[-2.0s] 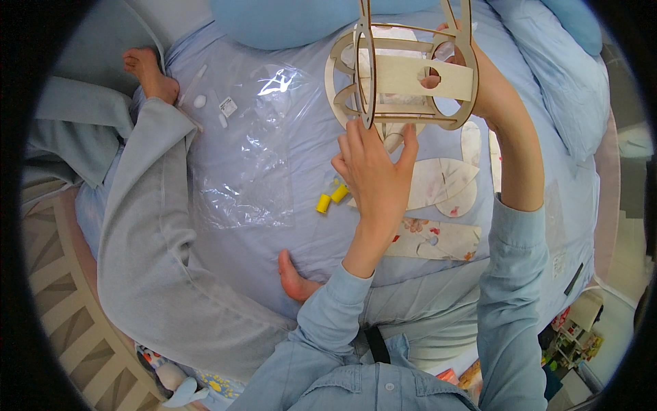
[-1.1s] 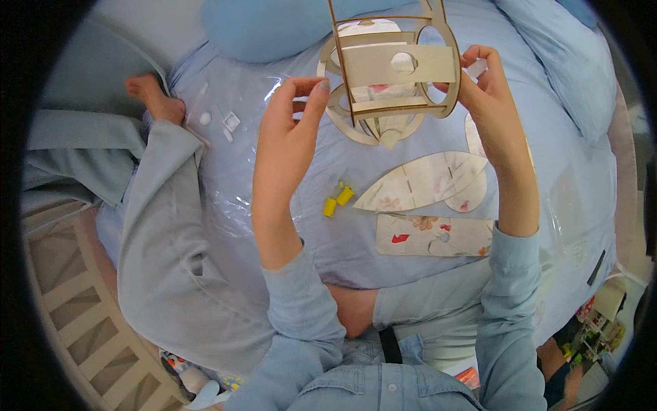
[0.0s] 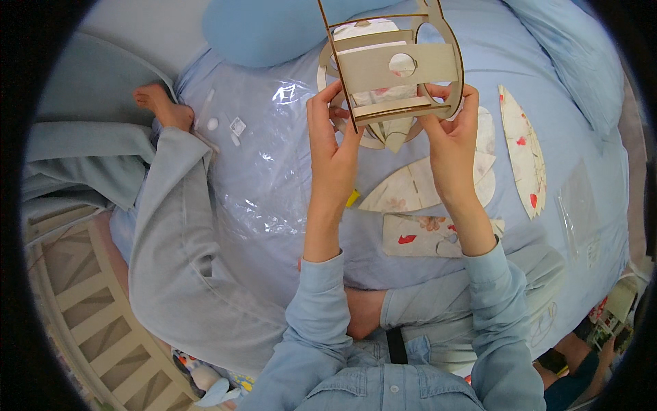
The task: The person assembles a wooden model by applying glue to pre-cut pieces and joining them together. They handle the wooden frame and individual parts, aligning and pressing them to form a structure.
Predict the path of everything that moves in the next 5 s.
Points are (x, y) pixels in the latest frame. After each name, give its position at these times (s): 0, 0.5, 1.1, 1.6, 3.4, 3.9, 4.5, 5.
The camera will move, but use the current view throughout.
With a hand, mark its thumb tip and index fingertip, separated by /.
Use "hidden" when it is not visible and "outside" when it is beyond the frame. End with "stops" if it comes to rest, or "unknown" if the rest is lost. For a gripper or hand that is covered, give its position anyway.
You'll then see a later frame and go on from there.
small translucent glue tube: (458, 106) (452, 107) (456, 108) (454, 111) (451, 115) (449, 117) (444, 122) (469, 112)
left hand: (362, 117)/(344, 83) (355, 121)/(337, 86) (342, 121)/(322, 99) (368, 128)/(360, 131) (374, 137)/(366, 120) (380, 141)/(367, 121) (380, 145)/(359, 116) (369, 150)/(353, 124)
right hand: (417, 106)/(444, 89) (415, 112)/(442, 96) (419, 112)/(441, 94) (415, 117)/(440, 94) (413, 122)/(438, 97) (412, 126)/(439, 102) (406, 139)/(432, 102) (436, 125)/(458, 101)

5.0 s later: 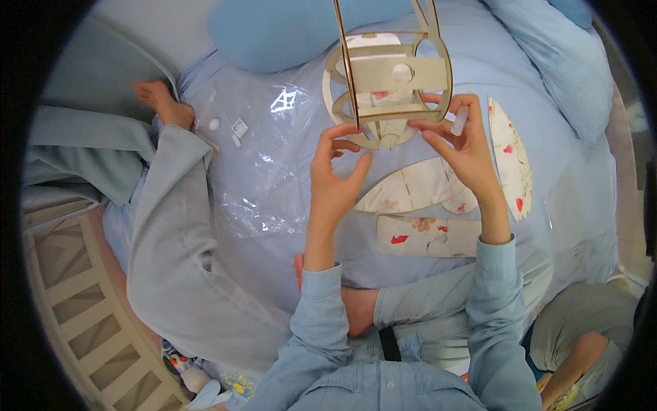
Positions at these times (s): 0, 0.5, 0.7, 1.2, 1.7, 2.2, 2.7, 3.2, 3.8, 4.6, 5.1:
wooden rabbit lantern frame: (385, 78) (382, 78) (379, 79) (370, 62) (365, 62) (353, 65) (360, 76) (329, 103) (366, 112) stops
small translucent glue tube: (459, 120) (485, 148) (483, 147) (478, 143) (498, 140) (506, 143) (507, 137) (478, 136) (463, 133) (457, 133) (455, 134)
left hand: (367, 153)/(353, 129) (356, 151)/(355, 133) (366, 153)/(354, 125) (362, 123)/(351, 106) (339, 127)/(346, 119) (339, 120)/(346, 123) (338, 123)/(345, 116) (311, 132)/(310, 121) (397, 189)/(398, 163) (412, 130)/(411, 130) (411, 129)/(410, 126)
right hand: (428, 132)/(449, 110) (452, 145)/(479, 136) (442, 148)/(474, 133) (437, 146)/(468, 130) (465, 129)/(488, 130) (475, 126)/(498, 135) (486, 122)/(499, 128) (451, 126)/(470, 122) (439, 122)/(451, 121) (430, 120)/(442, 126) (432, 120)/(442, 124)

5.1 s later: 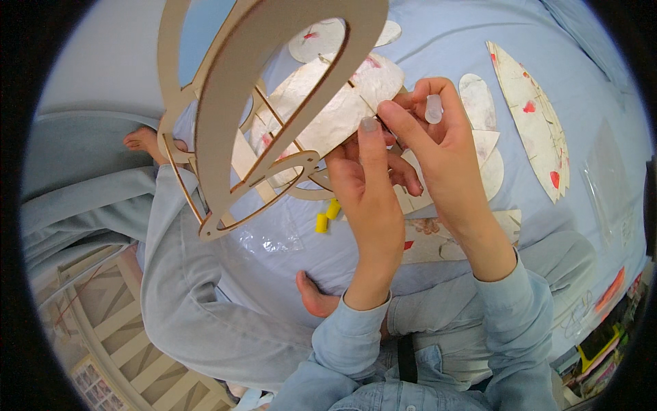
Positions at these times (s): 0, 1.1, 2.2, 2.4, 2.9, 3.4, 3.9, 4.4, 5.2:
small translucent glue tube: (433, 108) (445, 103) (446, 98) (445, 98) (510, 116) (496, 164) (491, 144) (486, 140) (504, 141)
left hand: (360, 121)/(368, 114) (353, 132)/(371, 117) (342, 149)/(358, 126) (362, 141)/(364, 130) (394, 190)/(395, 176) (382, 193)/(374, 165) (392, 111)/(383, 95) (384, 104)/(391, 95) (409, 156)/(377, 126)
right hand: (388, 98)/(414, 97) (408, 95)/(420, 102) (415, 89)/(425, 99) (419, 87)/(424, 97) (450, 120)/(487, 107) (438, 160)/(478, 160) (438, 142)/(476, 140) (442, 131)/(472, 138) (479, 123)/(482, 131)

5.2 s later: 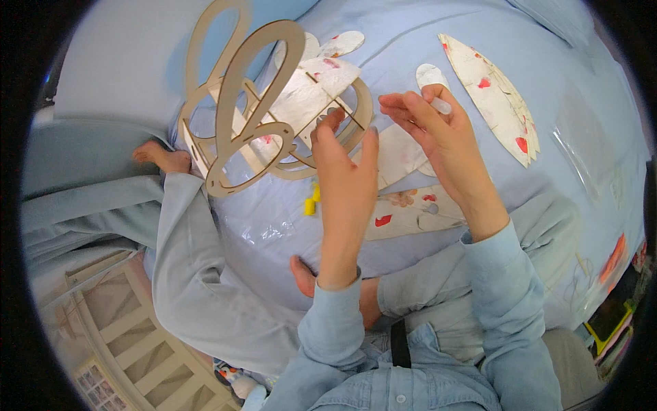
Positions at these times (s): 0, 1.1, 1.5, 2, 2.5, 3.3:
small translucent glue tube: (441, 105) (394, 169) (390, 175) hidden hidden (408, 160)
left hand: (369, 133)/(343, 114) (360, 200)/(357, 169) (350, 202)/(346, 168) (324, 195)/(322, 174) (303, 198)/(307, 202) (211, 212)/(226, 218)
right hand: (414, 93)/(423, 101) (352, 201)/(385, 182) (358, 190)/(381, 184) (384, 149)/(361, 169) (371, 159)/(363, 177) (373, 167)/(400, 159)

